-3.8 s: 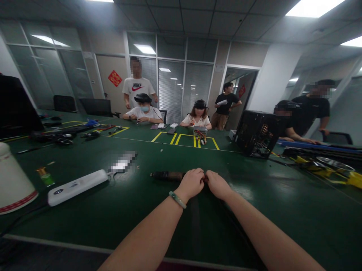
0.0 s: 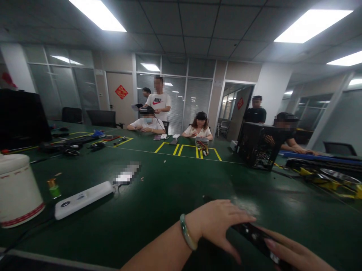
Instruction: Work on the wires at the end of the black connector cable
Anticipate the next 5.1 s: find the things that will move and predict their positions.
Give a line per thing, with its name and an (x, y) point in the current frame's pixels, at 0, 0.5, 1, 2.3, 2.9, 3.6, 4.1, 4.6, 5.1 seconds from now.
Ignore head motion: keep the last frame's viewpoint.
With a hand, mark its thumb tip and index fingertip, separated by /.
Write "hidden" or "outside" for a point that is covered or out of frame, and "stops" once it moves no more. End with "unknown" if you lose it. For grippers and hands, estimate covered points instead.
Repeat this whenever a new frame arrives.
black cylindrical tool with cable: (238, 225) (197, 199) (187, 189) (190, 192) (191, 193) (191, 192) (190, 192) (188, 192) (181, 189)
left hand: (245, 258)/(257, 218) (206, 206)/(215, 195) (192, 192)/(201, 181) (213, 205)/(214, 188) (214, 203)/(216, 191) (216, 200)/(215, 197) (214, 198)/(215, 192) (211, 196)/(211, 193) (204, 195)/(206, 192)
right hand: (262, 239)/(253, 233) (244, 225)/(237, 196) (254, 232)/(236, 229) unknown

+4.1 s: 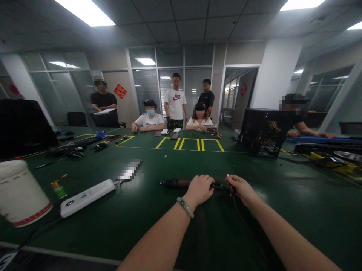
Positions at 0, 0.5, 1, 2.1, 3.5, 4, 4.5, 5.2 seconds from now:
black cylindrical tool with cable: (189, 184) (187, 184) (180, 183) stops
left hand: (214, 189)/(214, 183) (210, 188)/(211, 184) (203, 186)/(205, 184) stops
right hand: (226, 178)/(226, 181) (222, 190)/(221, 191) (210, 186)/(210, 185) (210, 187)/(210, 179) (210, 186)/(210, 188) stops

